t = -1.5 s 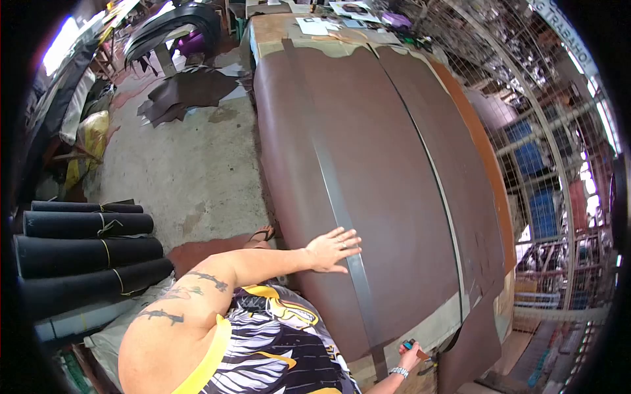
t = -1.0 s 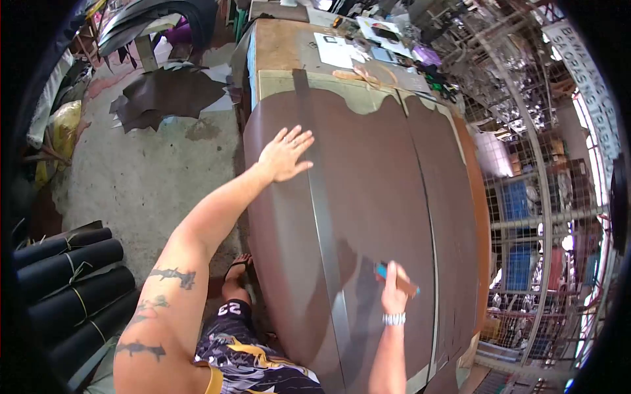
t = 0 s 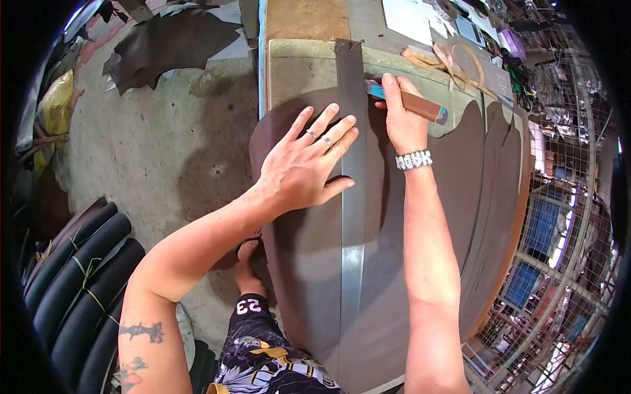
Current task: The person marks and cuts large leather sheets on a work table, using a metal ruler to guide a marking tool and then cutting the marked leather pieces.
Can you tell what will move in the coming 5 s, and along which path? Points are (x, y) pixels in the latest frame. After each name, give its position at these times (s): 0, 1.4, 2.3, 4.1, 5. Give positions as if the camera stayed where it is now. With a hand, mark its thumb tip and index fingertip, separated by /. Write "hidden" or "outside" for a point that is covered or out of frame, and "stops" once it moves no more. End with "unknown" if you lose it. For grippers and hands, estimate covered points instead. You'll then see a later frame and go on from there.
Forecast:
utility knife with brown and blue handle: (408, 102) (406, 87) (404, 264) hidden (369, 390)
left hand: (347, 181)/(354, 132) (342, 199)/(349, 126) (344, 251)/(350, 191) (334, 373)/(334, 363) (333, 375)/(334, 363)
right hand: (387, 73)/(382, 88) (371, 96)/(378, 98) (373, 255)/(375, 255) (347, 369)/(351, 364) (351, 393)/(366, 391)

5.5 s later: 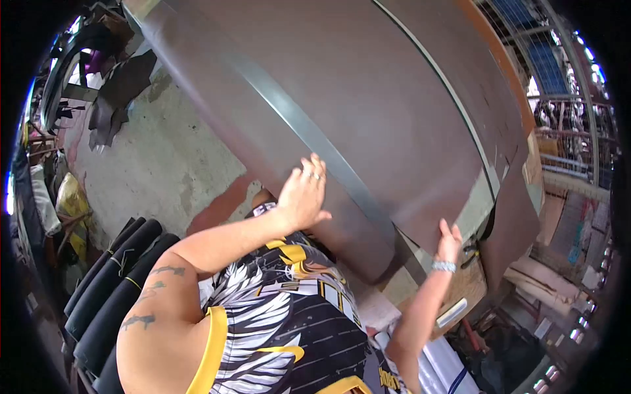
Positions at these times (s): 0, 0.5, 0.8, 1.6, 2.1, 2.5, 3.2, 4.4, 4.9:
large brown leather sheet: (380, 118) (358, 70) (332, 58) (377, 108) stops
small dark leather finger sleeve: hidden hidden hidden hidden hidden hidden hidden (432, 287) (223, 342)
left hand: (327, 214)/(320, 162) (241, 51)/(283, 64) outside outside/(211, 4) (412, 255)/(401, 237) (443, 293)/(454, 270) (441, 250)/(424, 252) (316, 308)/(305, 299) (230, 350)/(226, 347)
right hand: (446, 220)/(450, 219) (502, 243)/(503, 233) (455, 240)/(461, 233) (468, 252)/(466, 249) (413, 274)/(397, 248) (453, 292)/(434, 270) (483, 271)/(480, 256) (443, 284)/(431, 285) (226, 340)/(222, 345)

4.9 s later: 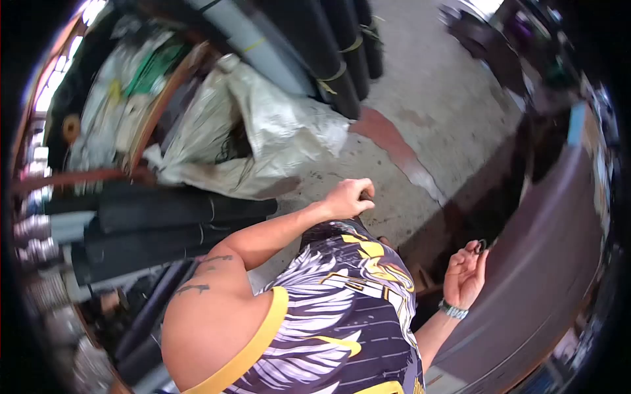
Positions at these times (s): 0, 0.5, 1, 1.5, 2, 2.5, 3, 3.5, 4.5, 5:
small dark leather finger sleeve: (480, 246) (456, 209) (485, 281) (485, 361) (490, 380) (500, 383) (479, 390) outside (494, 391) outside
left hand: (370, 204)/(367, 195) (259, 119)/(241, 108) (475, 286)/(495, 276) (480, 362)/(490, 357) (484, 384)/(491, 384) (496, 383)/(498, 385) (485, 391)/outside outside outside outside
right hand: (487, 254)/(481, 247) (463, 216)/(454, 211) (485, 282)/(484, 278) (476, 372)/(483, 364) outside/(492, 379) outside/(506, 386) outside/(481, 389) outside outside/(494, 392) outside

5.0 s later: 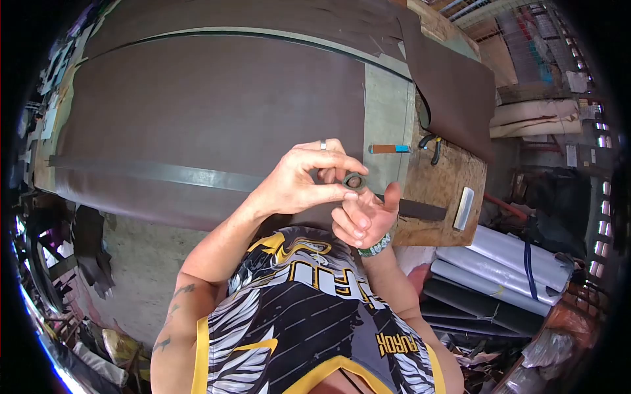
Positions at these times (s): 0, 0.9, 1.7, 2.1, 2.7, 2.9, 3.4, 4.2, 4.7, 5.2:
utility knife with brown and blue handle: (389, 149) (389, 149) (418, 139) (419, 154) (420, 175) (420, 175) (417, 176) (400, 179) stops
small dark leather finger sleeve: (354, 181) (372, 184) (379, 159) stops
left hand: (350, 202)/(362, 170) (369, 185)/(370, 169) (381, 166)/(375, 154) (379, 168)/(377, 152) (385, 164)/(382, 155) (386, 166)/(384, 155) (383, 164)/(385, 156) (377, 165)/(382, 156) stops
right hand: (401, 185)/(349, 180) (402, 166)/(402, 154) (418, 143)/(416, 142) (414, 154)/(413, 151) (419, 166)/(413, 171) (419, 167)/(411, 174) (416, 171)/(410, 173) (397, 178)/(399, 168) stops

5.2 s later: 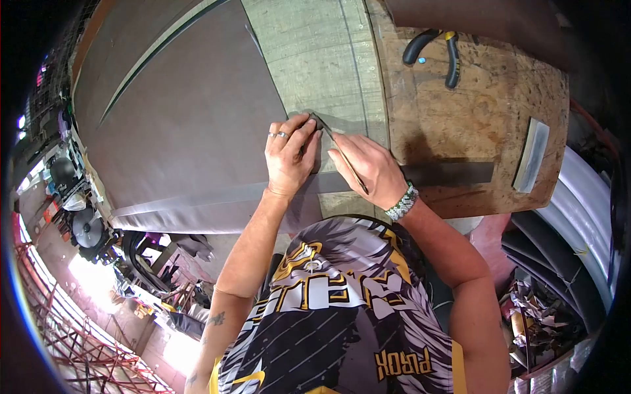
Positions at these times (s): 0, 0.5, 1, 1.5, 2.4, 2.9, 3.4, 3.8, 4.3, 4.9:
utility knife with brown and blue handle: (344, 158) (336, 160) (337, 155) (383, 145) (334, 158) (431, 125) (328, 95) (310, 129) stops
small dark leather finger sleeve: (314, 121) (316, 122) (315, 121) (313, 123) (316, 122) (289, 143) (238, 204) (226, 225) (203, 262) (196, 277)
left hand: (314, 134)/(313, 123) (313, 134)/(314, 123) (314, 134)/(312, 125) (314, 135)/(309, 121) (314, 134)/(313, 122) (295, 155)/(274, 127) (251, 214)/(226, 196) (240, 232)/(214, 221) (214, 261)/(187, 261) (199, 281)/(179, 281)
right hand: (335, 155)/(335, 135) (328, 149)/(333, 137) (326, 145)/(334, 140) (370, 141)/(373, 132) (328, 150)/(335, 143) (425, 112)/(411, 113) (324, 105)/(331, 84) (308, 164)/(306, 142) (227, 295)/(213, 272) (221, 294)/(208, 273)

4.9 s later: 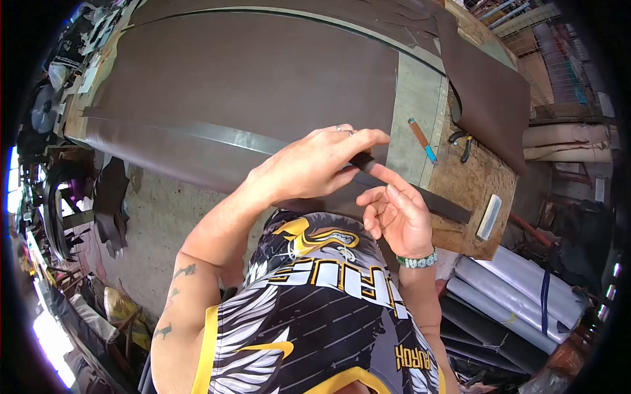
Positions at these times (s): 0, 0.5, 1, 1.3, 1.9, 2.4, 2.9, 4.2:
small dark leather finger sleeve: (363, 162) (382, 145) (379, 147) (386, 147) (392, 144) (377, 139) (390, 162) (312, 171)
left hand: (353, 170)/(383, 142) (368, 156)/(372, 118) (374, 159)/(379, 128) (382, 162)/(391, 133) (391, 162)/(401, 138) (370, 151)/(384, 126) (375, 168)/(385, 139) (294, 158)/(295, 161)
right hand: (393, 185)/(370, 168) (441, 166)/(384, 144) (441, 168)/(375, 144) (445, 165)/(379, 136) (442, 160)/(389, 132) (438, 151)/(374, 127) (406, 159)/(401, 164) (358, 166)/(304, 168)

